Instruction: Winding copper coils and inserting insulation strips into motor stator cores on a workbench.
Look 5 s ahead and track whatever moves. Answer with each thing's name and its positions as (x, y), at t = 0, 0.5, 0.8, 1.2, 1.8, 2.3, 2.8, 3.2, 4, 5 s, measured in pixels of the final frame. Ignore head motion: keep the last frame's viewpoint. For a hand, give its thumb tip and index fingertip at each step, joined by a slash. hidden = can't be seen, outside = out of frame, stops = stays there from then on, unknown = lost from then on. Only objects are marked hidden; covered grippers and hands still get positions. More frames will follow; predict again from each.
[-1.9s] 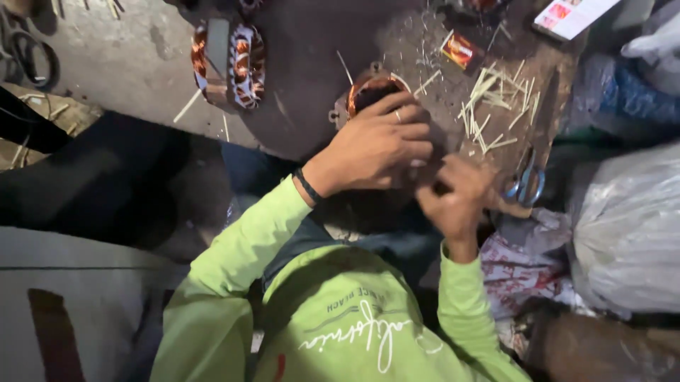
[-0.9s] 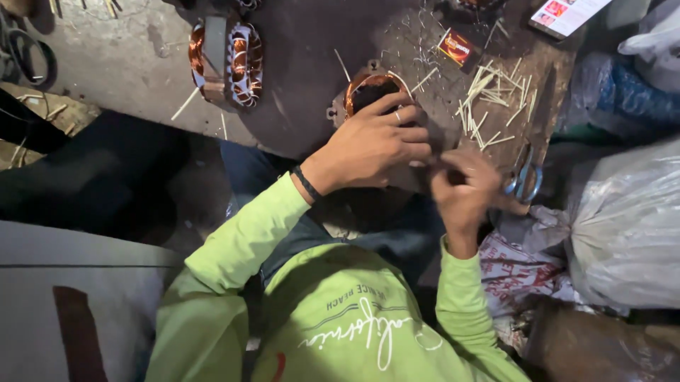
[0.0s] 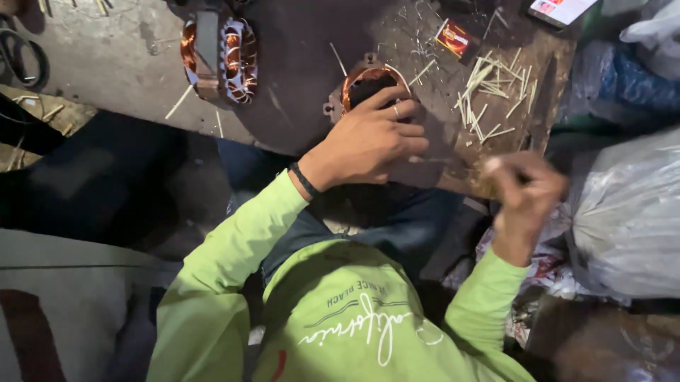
left hand: (395, 170)/(414, 151) (402, 162)/(414, 143) (399, 159)/(411, 144) (392, 164)/(410, 147) (400, 171)/(402, 153) (362, 159)/(331, 104) (376, 158)/(383, 112) (372, 142)/(393, 123) (368, 137)/(373, 125) (369, 139)/(367, 120)
right hand: (495, 166)/(492, 164) (437, 160)/(441, 154) (429, 163)/(435, 156) (437, 152)/(441, 145) (522, 169)/(517, 173) (431, 150)/(428, 140) (428, 144)/(419, 166) (444, 138)/(429, 123) (411, 122)/(407, 124) (417, 134)/(420, 122)

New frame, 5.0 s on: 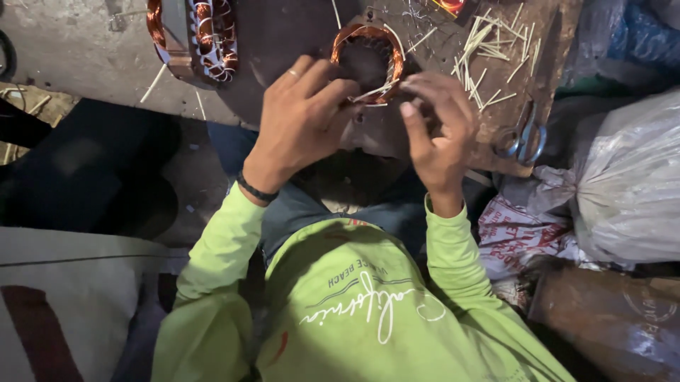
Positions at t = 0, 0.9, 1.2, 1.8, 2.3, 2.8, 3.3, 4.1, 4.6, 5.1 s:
left hand: (357, 109)/(354, 88) (341, 96)/(345, 80) (334, 82)/(353, 73) (337, 97)/(353, 79) (359, 94)/(365, 76) (360, 92)/(370, 76) (363, 97)/(367, 83) (352, 98)/(364, 86) (348, 95)/(366, 86) (343, 88)/(355, 81)
right hand: (409, 101)/(411, 87) (371, 101)/(371, 88) (374, 104)/(381, 89) (379, 95)/(377, 84) (397, 94)/(400, 70) (416, 65)/(399, 47) (396, 78)/(394, 64) (407, 72)/(403, 65) (407, 78)/(398, 59) (402, 77)/(394, 72)

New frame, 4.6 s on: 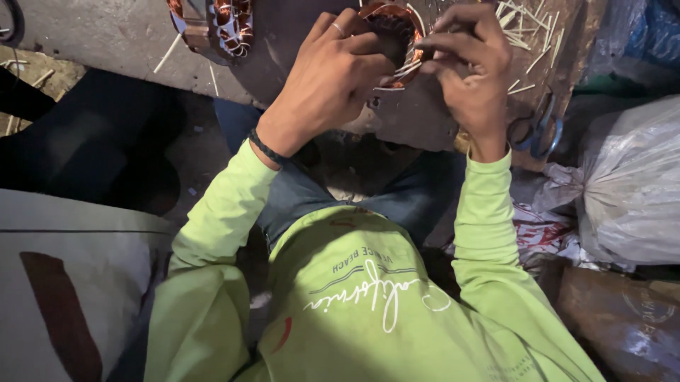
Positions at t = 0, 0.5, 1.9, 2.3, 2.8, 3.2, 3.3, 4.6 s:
thin white insulation sleeve: hidden hidden hidden hidden hidden (505, 66) (515, 67) (534, 120)
left hand: (365, 80)/(385, 70) (361, 71)/(374, 65) (361, 68)/(374, 60) (370, 144)/(337, 85) (385, 93)/(306, 14) (398, 81)/(387, 42) (403, 78)/(393, 48) (441, 120)/(453, 103)
right hand: (427, 65)/(421, 44) (422, 64)/(415, 58) (430, 54)/(433, 39) (421, 104)/(439, 62) (485, 89)/(500, 79) (508, 84)/(516, 76) (516, 86)/(526, 75) (527, 107)/(546, 107)

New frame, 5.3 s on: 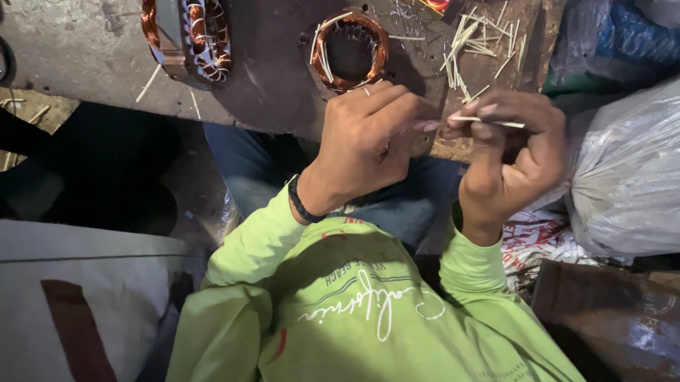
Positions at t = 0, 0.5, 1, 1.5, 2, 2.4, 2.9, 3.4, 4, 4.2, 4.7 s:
round stator with copper coils: (350, 53) (350, 53) (350, 53) (350, 53) (350, 53) (350, 53) (350, 53) (354, 35) stops
thin white insulation sleeve: (489, 121) (471, 114) (415, 100) (368, 88) (363, 79) (353, 89) (353, 89) (401, 84) (390, 80) stops
left hand: (403, 129)/(407, 117) (411, 117)/(402, 98) (430, 132)/(441, 85) (401, 146)/(392, 129) (330, 103)/(269, 53) (365, 170)/(380, 150) (320, 117)/(319, 91) (397, 98)/(421, 72) (393, 92)/(417, 67) (391, 93)/(412, 71) (394, 95)/(410, 72)
right hand: (483, 109)/(497, 106) (471, 102)/(477, 104) (431, 101)/(441, 94) (383, 103)/(379, 72) (379, 65)/(383, 52) (397, 151)/(396, 129) (425, 69)/(424, 63) (433, 85)/(430, 85) (428, 84)/(423, 91) (427, 86)/(424, 87) (419, 93)/(428, 86)

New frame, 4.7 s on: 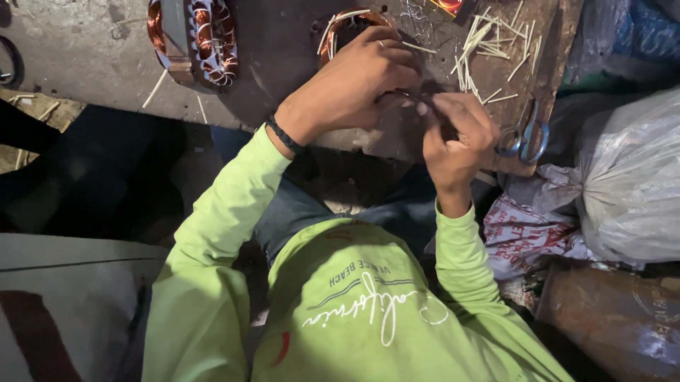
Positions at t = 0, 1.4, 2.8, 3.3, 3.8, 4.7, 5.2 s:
round stator with copper coils: (356, 46) (354, 50) (351, 52) (360, 52) (358, 46) (355, 45) (358, 64)
left hand: (401, 106)/(417, 84) (394, 117)/(415, 106) (399, 117)/(423, 99) (399, 124)/(419, 99) (399, 111)/(415, 97) (392, 115)/(406, 102) (371, 115)/(382, 82)
right hand: (426, 105)/(435, 98) (428, 125)/(433, 120) (425, 133)/(434, 134) (437, 123)/(447, 103) (432, 111)/(441, 104) (422, 115)/(435, 113) (466, 74)/(473, 60)

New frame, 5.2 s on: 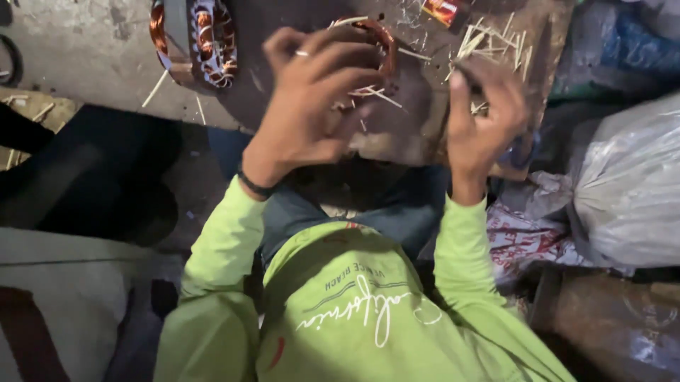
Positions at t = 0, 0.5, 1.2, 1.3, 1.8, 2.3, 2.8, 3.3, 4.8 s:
round stator with copper coils: (359, 55) (359, 55) (359, 55) (359, 55) (351, 67) (359, 68) stops
thin white insulation sleeve: (385, 98) (385, 98) (385, 98) (385, 98) (383, 92) (382, 86) (381, 80) (379, 84) (388, 82)
left hand: (367, 115)/(377, 83) (320, 119)/(324, 101) (331, 139)/(329, 77) (333, 135)/(359, 97) (327, 100)/(333, 89) (358, 108)/(367, 90) (358, 95)/(360, 81) (355, 104)/(358, 93) (410, 124)/(408, 115)
right hand: (458, 75)/(464, 62) (408, 104)/(402, 117) (390, 152)/(385, 127) (404, 149)/(398, 135) (364, 112)/(364, 87) (408, 77)/(400, 71) (399, 66)/(393, 63) (405, 68)/(395, 71) (464, 86)/(468, 77)

